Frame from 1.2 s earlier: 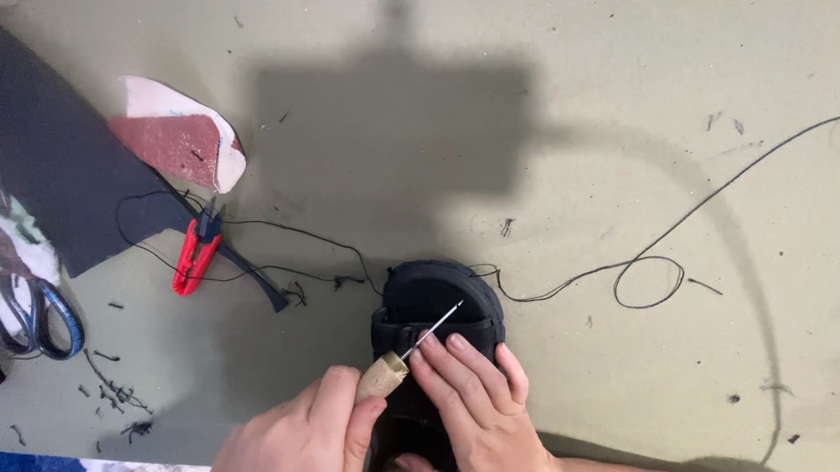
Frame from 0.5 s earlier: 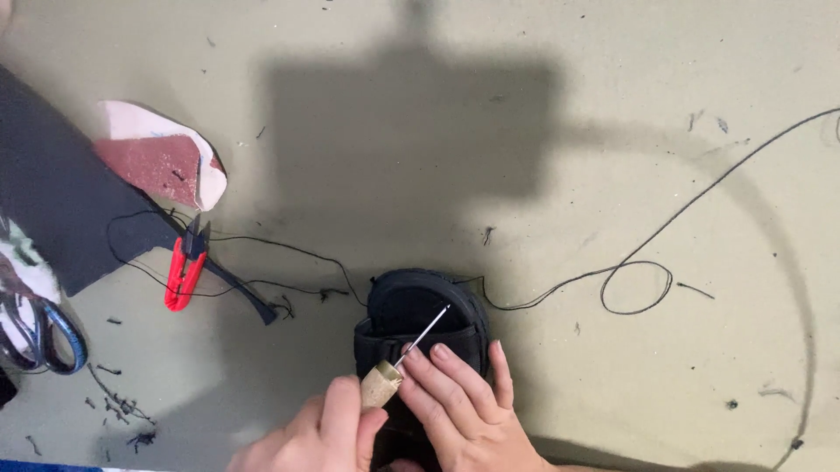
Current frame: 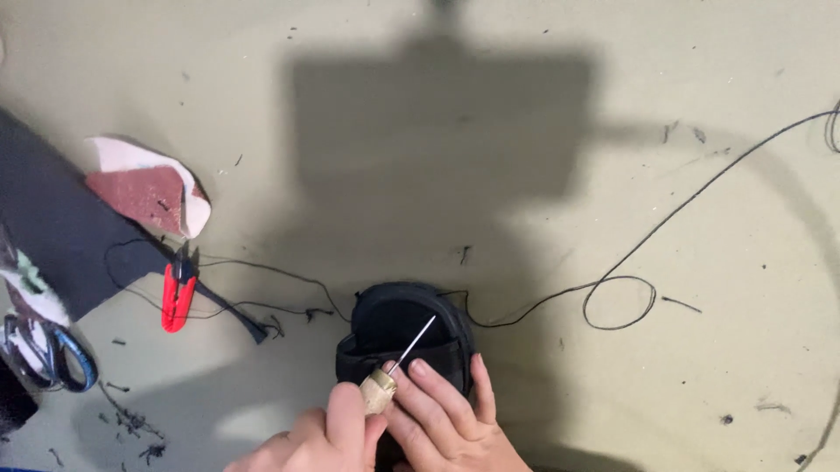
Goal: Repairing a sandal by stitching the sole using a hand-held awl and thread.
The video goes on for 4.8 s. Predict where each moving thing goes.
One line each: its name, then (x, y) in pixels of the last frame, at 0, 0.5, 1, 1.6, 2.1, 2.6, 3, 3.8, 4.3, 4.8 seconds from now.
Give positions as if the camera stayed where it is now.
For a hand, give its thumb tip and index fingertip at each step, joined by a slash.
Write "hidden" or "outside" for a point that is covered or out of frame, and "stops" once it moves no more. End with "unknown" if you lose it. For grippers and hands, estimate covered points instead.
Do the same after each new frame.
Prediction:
wooden-handled awl: (387, 378) (391, 367) (387, 365) (393, 358) (402, 351) (380, 351) outside outside outside outside
black sandal: (404, 383) (406, 377) (402, 374) (406, 373) (405, 373) (397, 405) outside outside outside outside
black thread: (564, 292) (564, 292) (564, 292) (564, 292) (564, 292) (564, 292) (586, 401) (530, 471) outside outside
left hand: (390, 403)/(342, 423) (391, 385)/(339, 406) (375, 385)/(335, 401) (395, 379)/(343, 397) (396, 365)/(347, 387) (371, 399)/(330, 401) outside outside outside outside
right hand: (387, 441)/(379, 398) (396, 425)/(376, 393) (392, 416)/(375, 393) (394, 416)/(379, 389) (396, 415)/(381, 387) outside/(396, 439) outside/(371, 460) outside outside outside

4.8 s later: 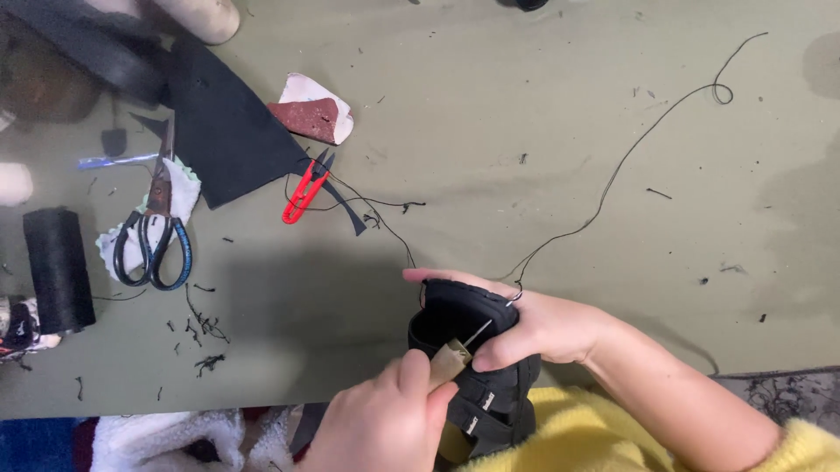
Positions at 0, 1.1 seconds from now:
wooden-handled awl: (459, 351) (403, 281)
black sandal: (475, 367) (432, 317)
black thread: (583, 228) (599, 190)
left hand: (446, 387)/(411, 389) (391, 310)/(368, 334)
right hand: (484, 368)/(409, 276) (517, 214)/(498, 180)

